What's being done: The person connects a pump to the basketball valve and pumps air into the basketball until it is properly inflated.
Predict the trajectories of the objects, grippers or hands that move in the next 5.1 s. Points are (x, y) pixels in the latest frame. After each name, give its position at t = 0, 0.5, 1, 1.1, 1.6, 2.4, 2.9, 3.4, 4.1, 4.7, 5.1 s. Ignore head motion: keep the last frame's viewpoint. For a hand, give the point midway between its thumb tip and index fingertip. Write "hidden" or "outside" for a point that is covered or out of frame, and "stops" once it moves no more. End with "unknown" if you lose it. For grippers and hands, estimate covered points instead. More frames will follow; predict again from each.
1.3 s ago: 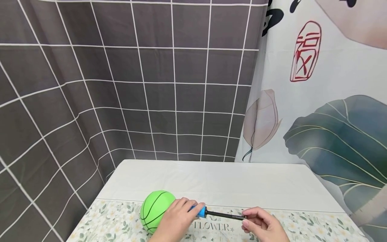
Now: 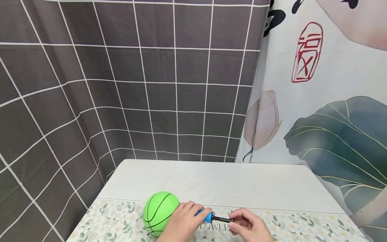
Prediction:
small green basketball: (162, 213) (159, 213) (163, 215) (164, 215) (163, 216) (167, 216) (169, 214) stops
blue hand pump: (203, 215) (198, 212) (201, 217) (202, 218) (202, 218) (205, 216) (207, 214) (208, 211) (210, 212) (212, 214) (213, 214)
left hand: (209, 217) (204, 213) (216, 222) (218, 224) (217, 222) (186, 213) (188, 211) stops
right hand: (231, 221) (246, 219) (229, 224) (226, 224) (222, 223) (229, 214) (225, 214) (218, 215) (203, 214) (206, 216) (208, 216)

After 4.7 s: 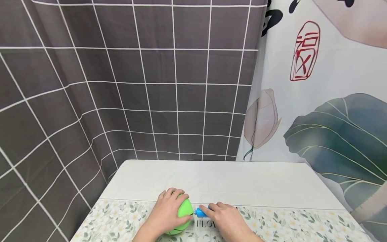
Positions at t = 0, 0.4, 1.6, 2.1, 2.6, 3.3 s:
blue hand pump: (213, 212) (214, 212) (218, 216) (238, 208) (251, 204) (258, 210)
right hand: (208, 214) (210, 214) (209, 227) (237, 209) (251, 204) (258, 211)

